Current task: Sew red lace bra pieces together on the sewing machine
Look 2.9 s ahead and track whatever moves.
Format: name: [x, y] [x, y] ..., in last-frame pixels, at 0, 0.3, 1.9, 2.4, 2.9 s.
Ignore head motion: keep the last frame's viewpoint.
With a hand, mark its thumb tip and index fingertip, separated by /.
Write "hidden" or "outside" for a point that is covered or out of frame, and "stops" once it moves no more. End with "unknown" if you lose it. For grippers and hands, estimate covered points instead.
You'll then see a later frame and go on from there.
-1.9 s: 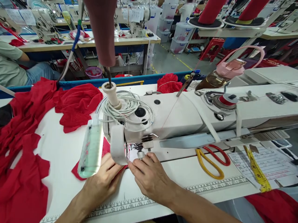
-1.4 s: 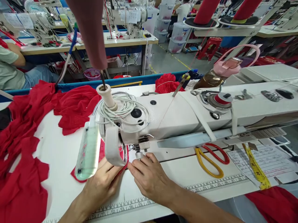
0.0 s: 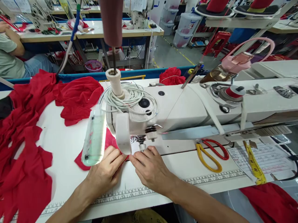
left hand: [119, 158]/[127, 156] [119, 159]/[127, 154] [117, 154]/[127, 143] stops
right hand: [136, 161]/[130, 157] [137, 161]/[127, 154] [135, 156]/[127, 151] [136, 151]/[129, 146] [137, 148]/[134, 149]

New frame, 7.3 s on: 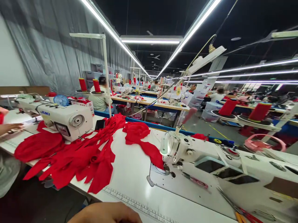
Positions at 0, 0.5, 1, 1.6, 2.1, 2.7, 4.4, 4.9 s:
long red fabric band: [103, 173] [103, 173] [120, 179] [142, 187] [151, 194] [151, 182] [151, 178] [152, 184]

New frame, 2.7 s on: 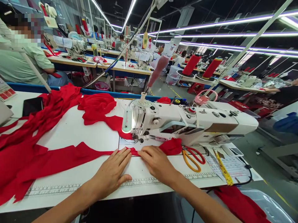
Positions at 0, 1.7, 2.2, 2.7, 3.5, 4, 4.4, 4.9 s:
left hand: [131, 175]/[134, 152] [126, 138]/[125, 141] unknown
right hand: [145, 154]/[140, 151] [135, 142]/[136, 144] [140, 144]/[133, 142] [140, 146]/[132, 143] [135, 143]/[135, 141] [135, 144]/[136, 148] [135, 145]/[133, 140] [136, 145]/[133, 140]

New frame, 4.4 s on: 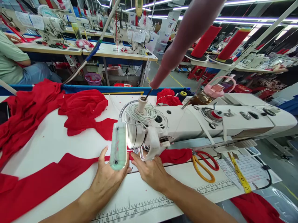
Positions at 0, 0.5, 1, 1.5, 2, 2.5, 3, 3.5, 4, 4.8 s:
left hand: [127, 162]/[128, 156] [127, 163]/[128, 156] [125, 162]/[129, 157] [126, 162]/[129, 157] [127, 163]/[127, 159] [124, 164]/[129, 154] [127, 163]/[129, 158] [125, 163]/[129, 157] [123, 165]/[129, 161] [122, 166]/[130, 158]
right hand: [135, 159]/[132, 152] [136, 158]/[132, 152] [138, 159]/[131, 151] [136, 159]/[131, 151] [138, 161]/[132, 153] [141, 160]/[133, 152] [139, 160]/[132, 152] [138, 160]/[133, 152] [135, 159]/[131, 155] [138, 161]/[129, 153]

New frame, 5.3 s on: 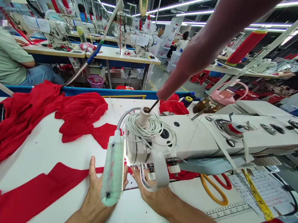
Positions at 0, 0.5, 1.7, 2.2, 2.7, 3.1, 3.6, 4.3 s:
small red lace bra piece: [104, 135] [104, 135] [114, 149] [116, 156] [119, 164] [109, 167] [108, 166] [105, 164]
long red fabric band: [116, 170] [117, 171] [113, 170] [110, 173] [114, 170] [113, 178] [113, 177] [113, 175]
left hand: [119, 178]/[128, 171] [118, 180]/[127, 174] [113, 158]/[115, 157] unknown
right hand: [141, 176]/[130, 168] [140, 177]/[129, 167] [136, 173]/[129, 165] [136, 173]/[131, 169] [136, 172]/[131, 168] [134, 173]/[133, 173] [136, 174]/[134, 175] [136, 176]/[136, 181]

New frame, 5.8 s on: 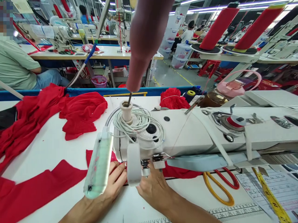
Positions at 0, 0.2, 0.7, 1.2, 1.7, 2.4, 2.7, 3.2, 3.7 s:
small red lace bra piece: [104, 161] [104, 160] [103, 161] [106, 164] [104, 162] [102, 152] [101, 149] [100, 144] [100, 144]
long red fabric band: [111, 172] [110, 171] [111, 171] [114, 172] [112, 172] [113, 171] [113, 170] [114, 167] [115, 168]
left hand: [119, 174]/[127, 170] [119, 174]/[127, 171] [118, 175]/[127, 169] [114, 178]/[129, 166] [119, 176]/[128, 167] [110, 173]/[122, 163] [125, 176]/[127, 167] [123, 171]/[123, 161] [116, 174]/[125, 170]
right hand: [133, 170]/[136, 176] [133, 171]/[132, 171] [137, 168]/[133, 168] [135, 169]/[130, 164] [142, 169]/[145, 181] [137, 169]/[130, 167] [137, 169]/[128, 162] stops

